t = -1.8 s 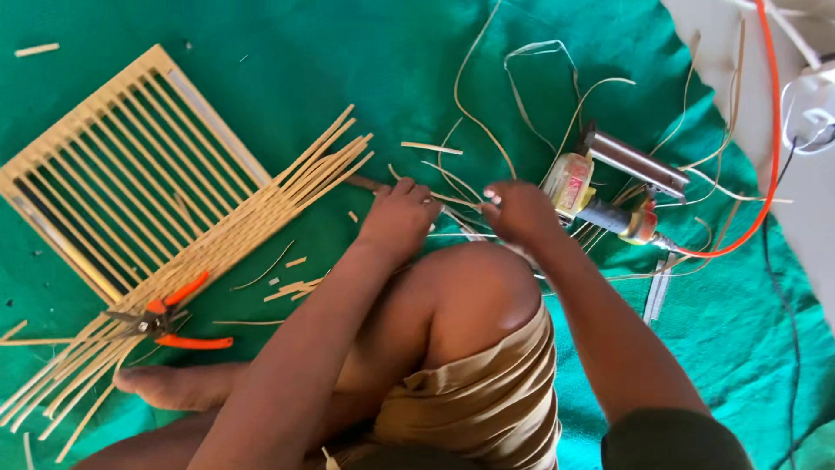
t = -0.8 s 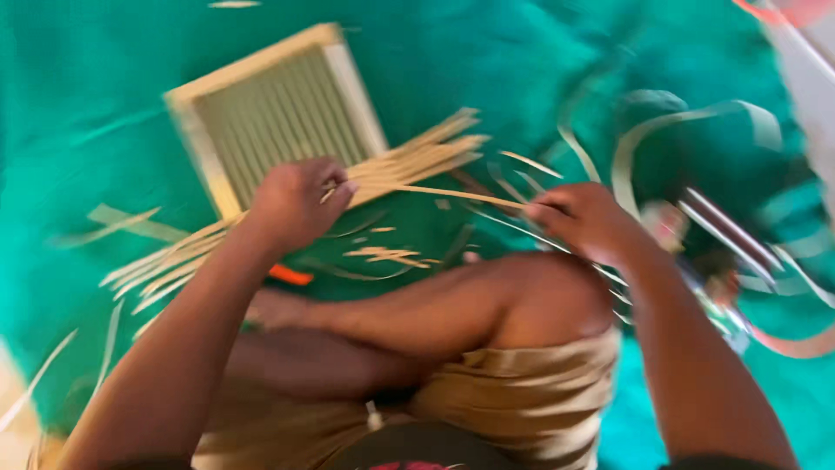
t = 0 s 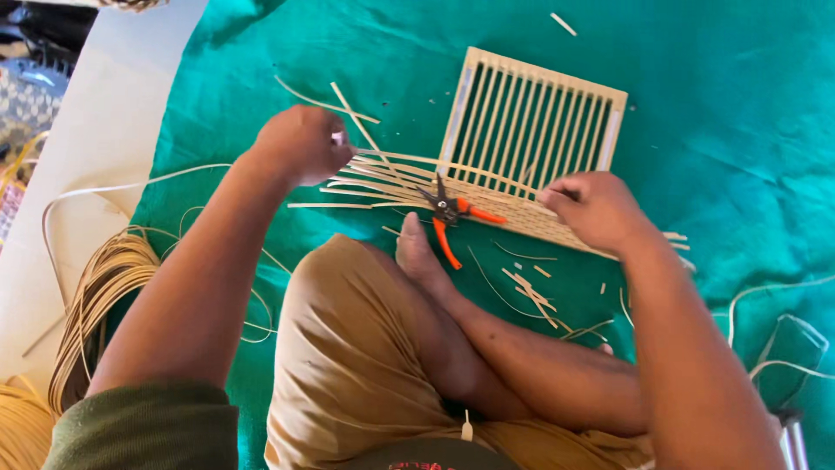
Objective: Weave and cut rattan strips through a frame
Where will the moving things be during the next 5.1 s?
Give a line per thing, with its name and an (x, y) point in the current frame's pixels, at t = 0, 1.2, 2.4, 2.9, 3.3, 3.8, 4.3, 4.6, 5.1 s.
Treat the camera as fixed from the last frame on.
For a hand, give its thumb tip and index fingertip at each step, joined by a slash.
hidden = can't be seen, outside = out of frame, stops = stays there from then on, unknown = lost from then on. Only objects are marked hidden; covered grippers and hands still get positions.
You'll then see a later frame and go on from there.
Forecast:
long flat rattan strip: (391, 157) (353, 109) (277, 136) (270, 153) (267, 178) (290, 133) (312, 116) (336, 122) (356, 130)
orange-handled pruning shears: (447, 210) (447, 210) (441, 212) (440, 228) stops
left hand: (346, 150)/(337, 149) (427, 134)/(430, 133) (415, 136)/(420, 137) (416, 150)/(413, 150) (408, 151)/(404, 150) (402, 147)/(398, 149) (398, 147)/(396, 147) (425, 152)/(423, 153) (422, 150)/(420, 151)
right hand: (542, 201)/(541, 205) (481, 140)/(477, 152) (444, 212)/(455, 205) (455, 157)/(455, 153) (460, 160)/(468, 165) (485, 156)/(491, 164) (507, 158)/(514, 168) (525, 168)/(522, 178) (546, 165)/(542, 172)

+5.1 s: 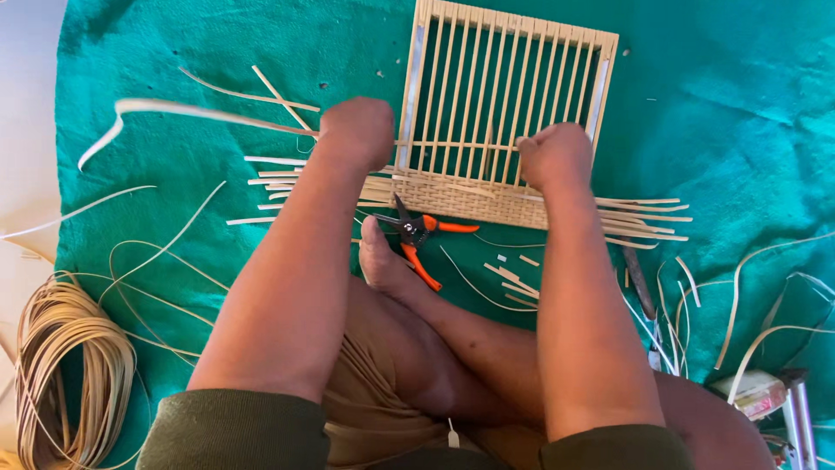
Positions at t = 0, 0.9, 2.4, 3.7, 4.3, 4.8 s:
long flat rattan strip: (294, 131) (321, 130) (326, 132) (325, 132) (342, 136) (408, 143)
left hand: (378, 143)/(376, 144) (362, 141)/(360, 144) (361, 134)/(373, 136) (360, 137)/(378, 139) (403, 145)/(376, 129) (365, 138)/(362, 138)
right hand: (526, 144)/(522, 151) (560, 145)/(561, 156) (566, 149)/(584, 162) (587, 162)/(582, 162) (596, 169)/(597, 181) (682, 194)/(695, 205)

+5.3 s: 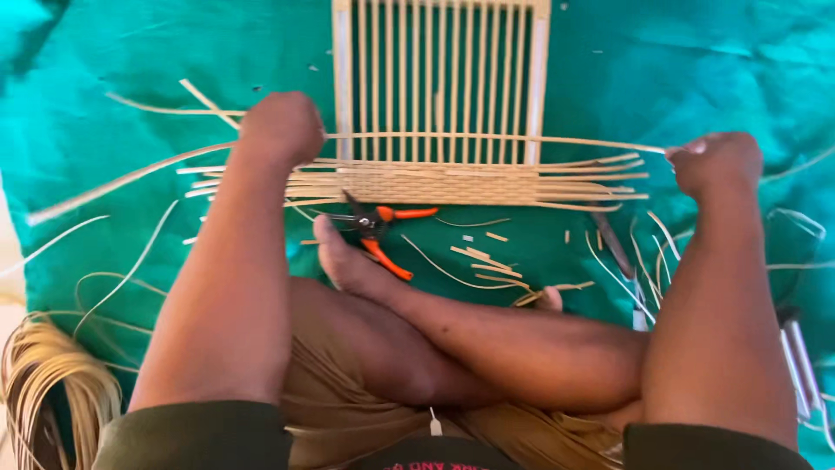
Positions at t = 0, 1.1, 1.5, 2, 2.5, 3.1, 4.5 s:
long flat rattan strip: (352, 136) (392, 162) (383, 164) (400, 163) (395, 160) (387, 158) (428, 153)
orange-handled pruning shears: (369, 222) (369, 222) (369, 222) (369, 222) (369, 222) (366, 232) (283, 212)
left hand: (309, 136)/(309, 134) (407, 193)/(409, 167) (475, 182)/(482, 158) (447, 196)/(455, 156) (353, 161)/(357, 157) (218, 164)/(225, 168) (238, 209)/(250, 207)
right hand: (666, 150)/(685, 156) (438, 209)/(437, 163) (502, 208)/(511, 162) (499, 203)/(509, 164) (385, 200)/(387, 153) (405, 273)/(386, 211) (283, 228)/(293, 200)

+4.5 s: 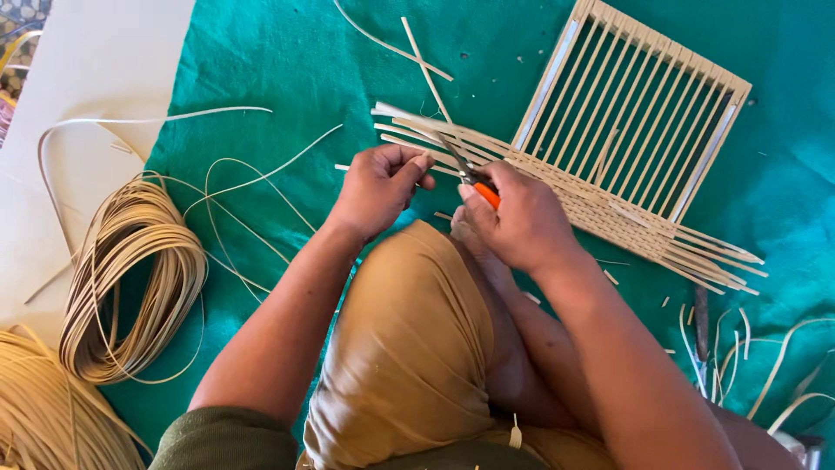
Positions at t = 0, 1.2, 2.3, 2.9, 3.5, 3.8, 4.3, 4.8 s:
long flat rattan strip: hidden (681, 362) outside outside (791, 268) (601, 182) (630, 160) (556, 117)
orange-handled pruning shears: (475, 180) (500, 201) stops
left hand: (423, 159)/(431, 161) (665, 351)/(679, 343) outside outside (618, 160)/(538, 230) (488, 174)/(448, 171) (634, 143)/(592, 151) (535, 121)/(508, 106)
right hand: (466, 194)/(475, 172) (675, 387)/(681, 376) outside outside outside (705, 225)/(707, 223) (643, 177)/(646, 186) (699, 176)/(687, 189)

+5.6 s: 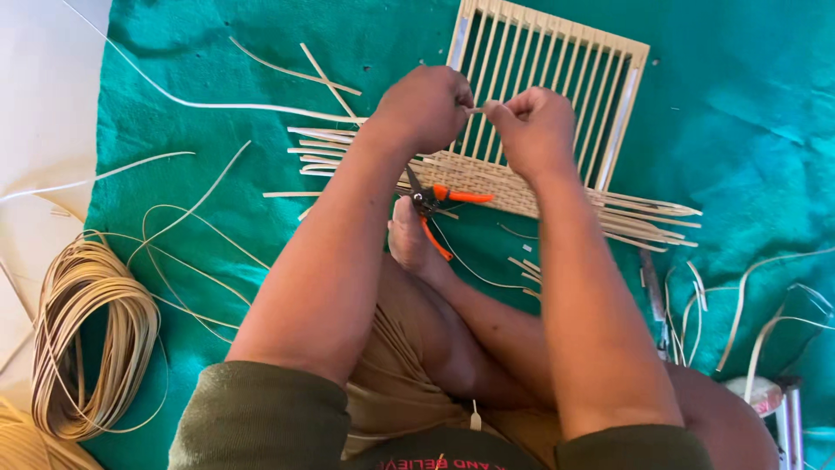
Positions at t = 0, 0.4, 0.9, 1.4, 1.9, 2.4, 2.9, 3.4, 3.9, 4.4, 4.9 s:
long flat rattan strip: (241, 107) (200, 132) (198, 134) (203, 132) (207, 128) (216, 128) (215, 128) (236, 128) (264, 113) (298, 104) (327, 99)
left hand: (466, 108)/(467, 116) (393, 121)/(406, 123) (385, 124)/(390, 129) (404, 129)/(407, 125) (394, 120)/(391, 112) (397, 123)/(400, 115) (405, 131)/(409, 115) (395, 122)/(400, 115) (401, 129)/(407, 120) (395, 121)/(399, 114) (399, 119)/(406, 118)
right hand: (488, 102)/(504, 122) (447, 125)/(439, 113) (435, 138)/(431, 132) (446, 155)/(443, 122) (442, 154)/(449, 118) (457, 118)/(451, 129) (456, 130)/(451, 152) (481, 125)/(481, 138) (511, 129)/(508, 133) (531, 140)/(519, 146) (556, 132)/(571, 156)

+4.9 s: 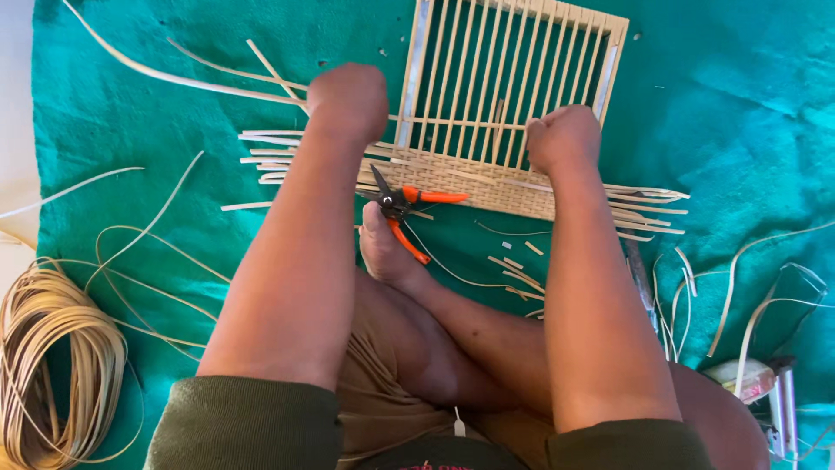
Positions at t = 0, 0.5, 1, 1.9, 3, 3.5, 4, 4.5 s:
long flat rattan strip: (280, 99) (293, 101) (295, 104) (323, 106) (438, 129) (431, 127) (434, 128) (452, 130)
left hand: (362, 115)/(370, 113) (352, 116)/(355, 111) (346, 114)/(349, 111) (361, 117)/(372, 120) (346, 122)/(353, 129) (352, 121)/(370, 121) (360, 125)/(376, 125) (470, 201)/(478, 119)
right hand: (532, 118)/(548, 144) (544, 120)/(555, 146) (564, 130)/(564, 148) (595, 135)/(592, 145) (697, 181)/(698, 191) (704, 181)/(706, 187) (713, 179)/(713, 188) (518, 185)/(544, 113)

